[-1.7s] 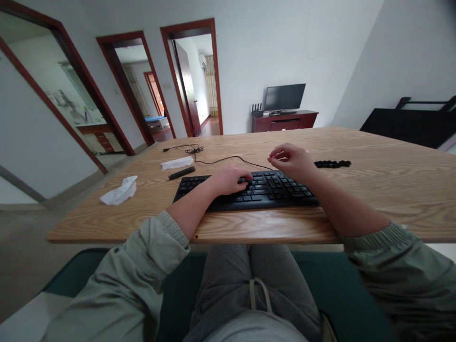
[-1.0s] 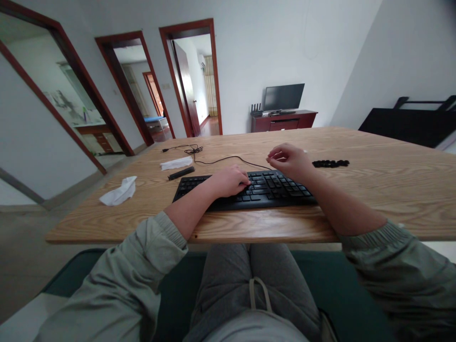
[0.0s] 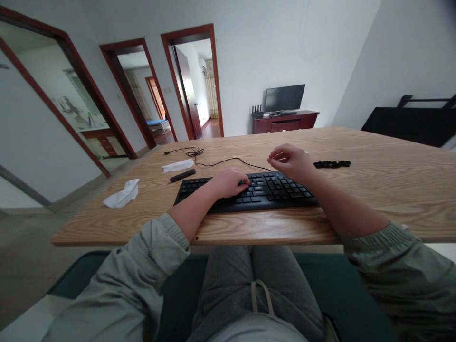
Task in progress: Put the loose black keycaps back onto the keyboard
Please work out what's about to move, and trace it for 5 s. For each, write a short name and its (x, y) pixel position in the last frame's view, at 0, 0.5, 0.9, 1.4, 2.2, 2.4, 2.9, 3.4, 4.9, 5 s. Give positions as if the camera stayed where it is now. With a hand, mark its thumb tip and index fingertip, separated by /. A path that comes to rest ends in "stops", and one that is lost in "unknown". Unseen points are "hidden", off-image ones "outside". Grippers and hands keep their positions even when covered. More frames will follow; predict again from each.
single black keycap: hidden hidden (245, 183) (249, 172) hidden hidden hidden hidden (346, 169) (346, 169)
left hand: (247, 186)/(249, 186) (243, 186)/(249, 189) (240, 183)/(252, 184) (252, 178)/(254, 169) (242, 188)/(244, 187) (242, 187)/(243, 187) (241, 187)/(243, 186) (241, 188)/(243, 190) (235, 172)/(237, 168) (234, 175)/(237, 171)
right hand: (268, 161)/(270, 161) (263, 165)/(264, 163) (261, 164)/(264, 163) (252, 170)/(252, 164) (266, 162)/(264, 159) (274, 155)/(274, 153) (325, 143)/(324, 141) (358, 151)/(357, 151) (235, 171)/(237, 162) (236, 173)/(237, 164)

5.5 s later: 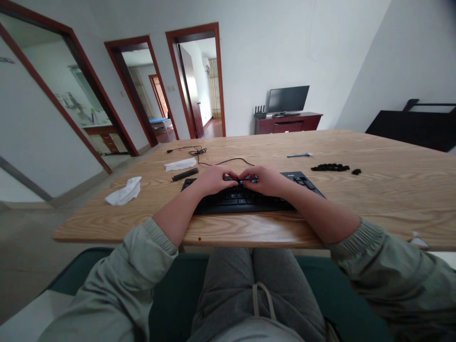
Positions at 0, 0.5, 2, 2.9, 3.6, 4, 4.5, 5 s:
left hand: (238, 184)/(239, 180) (237, 189)/(246, 174) (224, 169)/(225, 166) (228, 174)/(230, 173) (231, 182)/(234, 181) (236, 188)/(242, 188) (239, 189)/(242, 187) (233, 180)/(236, 181)
right hand: (246, 183)/(239, 181) (243, 188)/(236, 184) (244, 189)/(240, 190) (248, 190)/(240, 193) (242, 188)/(239, 190) (244, 190)/(239, 192) (245, 190)/(240, 192) (246, 189)/(242, 187)

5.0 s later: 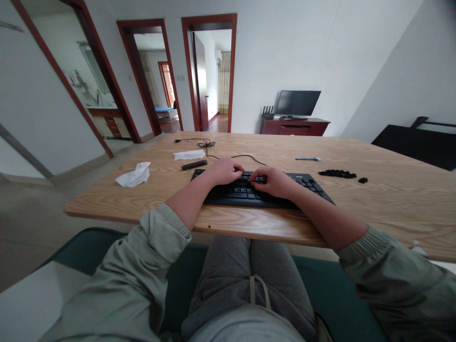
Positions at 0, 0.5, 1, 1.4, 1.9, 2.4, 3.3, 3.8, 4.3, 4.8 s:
single black keycap: (363, 181) (363, 181) (363, 181) (363, 181) (363, 181) (363, 181) (363, 181) (363, 181) (363, 181) (352, 186)
left hand: (242, 174)/(245, 175) (248, 181)/(248, 181) (248, 182)/(249, 182) (248, 183)/(246, 184) (243, 183)/(244, 184) (249, 182)/(250, 182) (249, 182)/(249, 181) (248, 182)/(249, 183) (244, 184)/(249, 186) (225, 154)/(232, 153)
right hand: (254, 184)/(251, 183) (254, 185)/(249, 183) (255, 185)/(248, 184) (254, 185)/(248, 187) (254, 185)/(249, 186) (255, 184)/(249, 185) (255, 185)/(249, 185) (266, 180)/(255, 178) (388, 180)/(381, 174) (352, 190)/(350, 189)

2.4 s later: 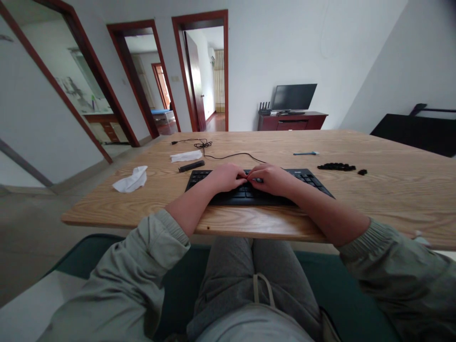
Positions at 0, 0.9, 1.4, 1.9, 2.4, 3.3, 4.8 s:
single black keycap: (363, 172) (363, 172) (363, 172) (363, 172) (351, 179) (338, 172) (277, 157)
left hand: (247, 181)/(248, 180) (247, 180)/(247, 180) (246, 180)/(247, 181) (242, 183)/(247, 184) (221, 154)/(228, 153) (223, 167)/(230, 167) (236, 180)/(236, 179)
right hand: (253, 182)/(247, 183) (253, 183)/(247, 184) (264, 178)/(253, 176) (388, 170)/(381, 165) (352, 182)/(350, 182) (334, 177)/(335, 175) (263, 161)/(259, 154)

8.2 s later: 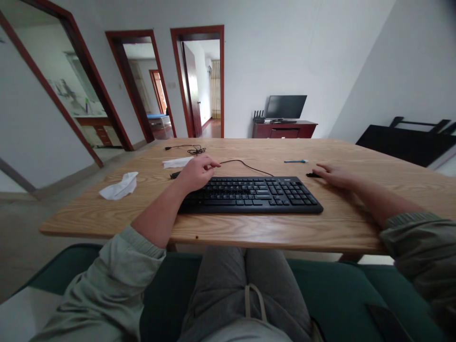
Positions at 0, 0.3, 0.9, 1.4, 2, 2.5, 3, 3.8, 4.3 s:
black wired keyboard: (247, 194) (247, 194) (247, 194) (247, 194) (248, 193) (267, 199) (297, 209) stops
bunch of black keycaps: (316, 174) (314, 174) (328, 181) (308, 175) (336, 186) (315, 166) (310, 169) (319, 172) (320, 171)
left hand: (211, 169)/(220, 168) (205, 163)/(212, 160) (187, 173)/(191, 171) (194, 172)/(197, 174) (198, 176)/(199, 178) (212, 182)/(214, 184) (245, 193)/(239, 189) (241, 191)/(237, 189) (230, 172)/(231, 175)

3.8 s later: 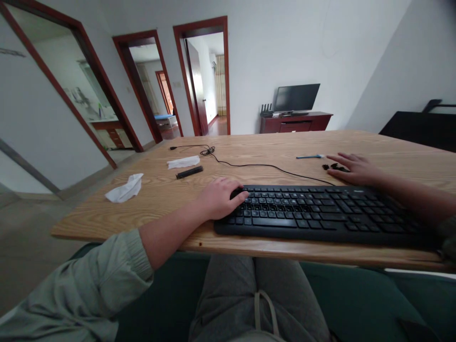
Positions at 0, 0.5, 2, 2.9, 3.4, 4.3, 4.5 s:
bunch of black keycaps: (337, 168) (338, 168) (344, 177) stops
left hand: (248, 193)/(244, 189) (234, 173)/(237, 175) (226, 203)/(229, 198) (213, 208)/(227, 207) (218, 206)/(226, 206) stops
right hand: (327, 169)/(327, 161) (323, 168)/(325, 169) (234, 204)/(227, 201) (239, 209)/(225, 210) (234, 208)/(227, 209) stops

